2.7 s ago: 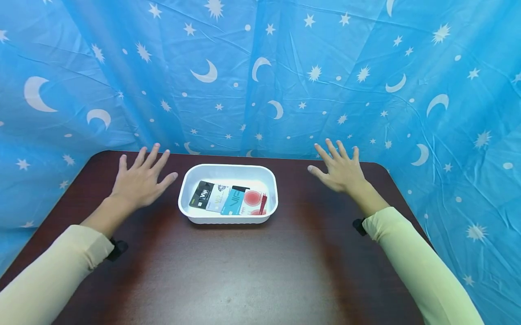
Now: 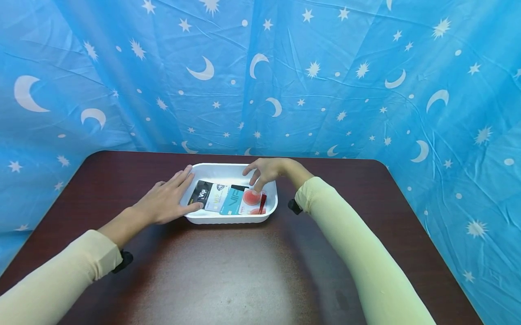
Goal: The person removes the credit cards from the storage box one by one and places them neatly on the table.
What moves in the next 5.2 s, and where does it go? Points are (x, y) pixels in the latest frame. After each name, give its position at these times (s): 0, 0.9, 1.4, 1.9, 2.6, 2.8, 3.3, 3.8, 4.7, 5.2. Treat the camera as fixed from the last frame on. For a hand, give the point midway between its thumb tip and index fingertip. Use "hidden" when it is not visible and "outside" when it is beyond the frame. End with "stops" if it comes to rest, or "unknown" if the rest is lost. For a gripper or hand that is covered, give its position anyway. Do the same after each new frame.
right hand: (241, 185) (236, 190) (237, 193) (237, 193) (235, 194) (234, 194) (233, 196) (237, 198) (238, 196) (242, 191)

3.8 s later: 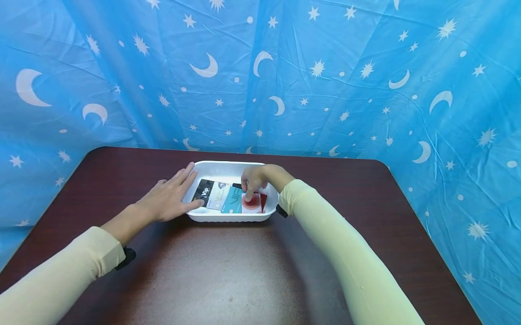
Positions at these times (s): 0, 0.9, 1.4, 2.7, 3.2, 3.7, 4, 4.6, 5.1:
white card with red circle: (252, 204) (251, 202) (253, 200) (283, 153) (293, 165) (297, 173) (297, 177) stops
right hand: (240, 197) (240, 194) (245, 190) (286, 146) (296, 158) (300, 167) (301, 172) stops

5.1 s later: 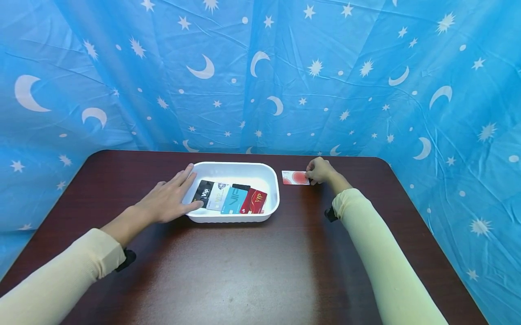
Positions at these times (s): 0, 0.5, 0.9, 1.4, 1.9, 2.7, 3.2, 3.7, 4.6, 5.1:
right hand: (300, 174) (292, 162) (274, 156) (254, 166) (245, 178) (241, 187) (240, 190) (238, 191) (240, 190) (247, 178)

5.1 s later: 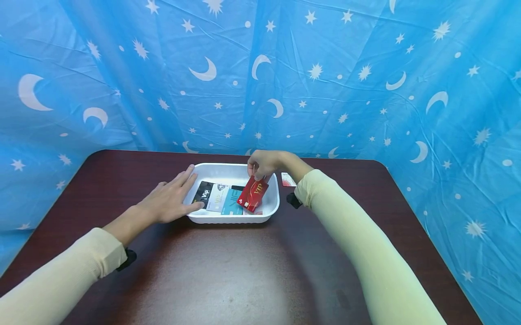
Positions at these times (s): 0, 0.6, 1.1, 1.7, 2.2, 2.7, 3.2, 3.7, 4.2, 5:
red VIP card: (253, 193) (271, 168) (295, 148) (316, 154) (322, 165) (323, 174) (321, 179) stops
right hand: (248, 179) (270, 152) (295, 133) (317, 142) (325, 153) (326, 162) (327, 171) (326, 173) (325, 172) (298, 154)

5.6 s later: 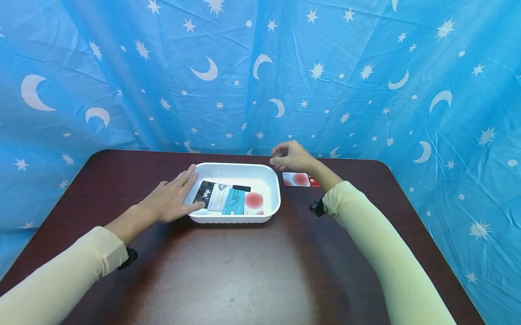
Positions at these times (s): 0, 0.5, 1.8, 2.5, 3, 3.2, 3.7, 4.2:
white card with red circle: (254, 203) (254, 203) (254, 203) (254, 204) (254, 202) (254, 202) (259, 201) (268, 192)
right hand: (264, 159) (253, 173) (243, 187) (240, 194) (240, 193) (241, 194) (249, 193) (258, 180)

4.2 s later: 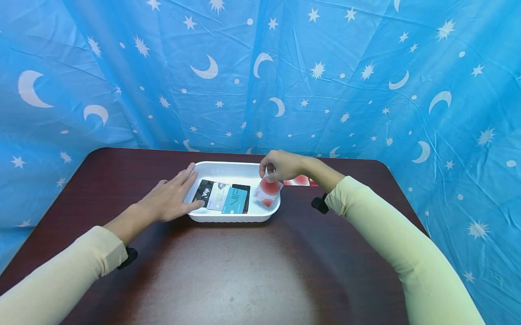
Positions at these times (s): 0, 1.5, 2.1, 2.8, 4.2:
white card with red circle: (268, 191) (302, 180) (303, 191) stops
right hand: (259, 180) (302, 173) (304, 185) (302, 189) (302, 190)

